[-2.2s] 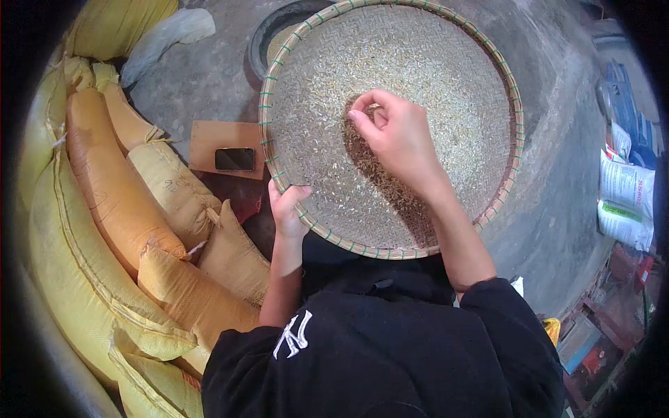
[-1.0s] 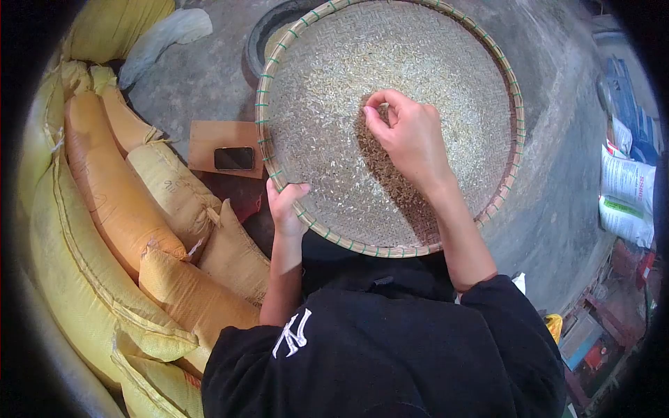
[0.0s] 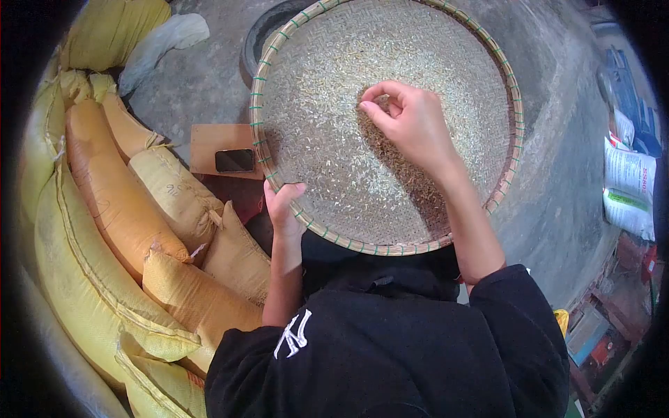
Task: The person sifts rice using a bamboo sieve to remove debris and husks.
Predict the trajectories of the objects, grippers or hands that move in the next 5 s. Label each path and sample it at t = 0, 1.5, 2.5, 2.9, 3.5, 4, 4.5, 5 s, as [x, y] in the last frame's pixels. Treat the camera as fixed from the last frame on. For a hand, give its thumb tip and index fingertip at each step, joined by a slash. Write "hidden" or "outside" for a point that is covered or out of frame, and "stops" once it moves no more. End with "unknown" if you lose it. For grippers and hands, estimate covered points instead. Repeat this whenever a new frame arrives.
right hand: [370, 106]/[372, 103] [418, 90]/[407, 103] [458, 90]/[468, 113] [399, 124]/[394, 123] [404, 120]/[404, 122] [388, 120]/[384, 122] [383, 124]/[384, 123] [429, 111]/[431, 131]

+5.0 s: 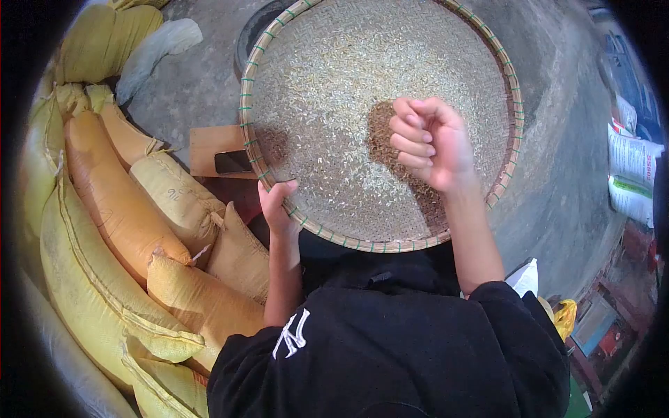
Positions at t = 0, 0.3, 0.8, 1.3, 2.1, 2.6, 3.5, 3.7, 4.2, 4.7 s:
right hand: [416, 102]/[419, 123] [369, 119]/[360, 125] [351, 132]/[352, 130] [434, 120]/[441, 137] [511, 131]/[513, 149] [472, 185]/[476, 182] [506, 179]/[511, 195] [499, 168]/[503, 195] [463, 182]/[458, 203] [439, 198]/[443, 193]

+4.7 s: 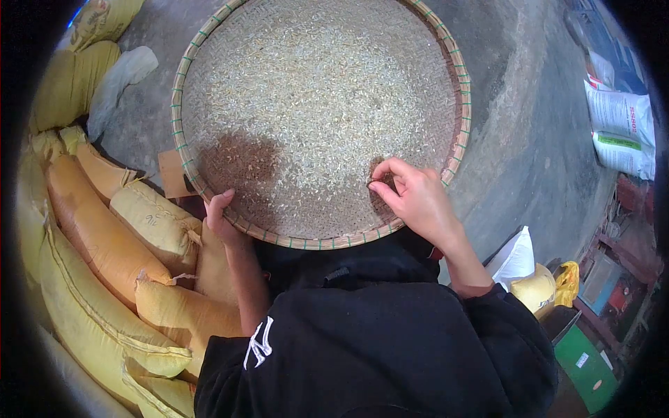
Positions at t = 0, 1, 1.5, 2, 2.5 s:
right hand: [378, 185]/[383, 179] [384, 172]/[377, 168] [374, 172]/[378, 170] [409, 144]/[419, 167] [390, 152]/[404, 176]

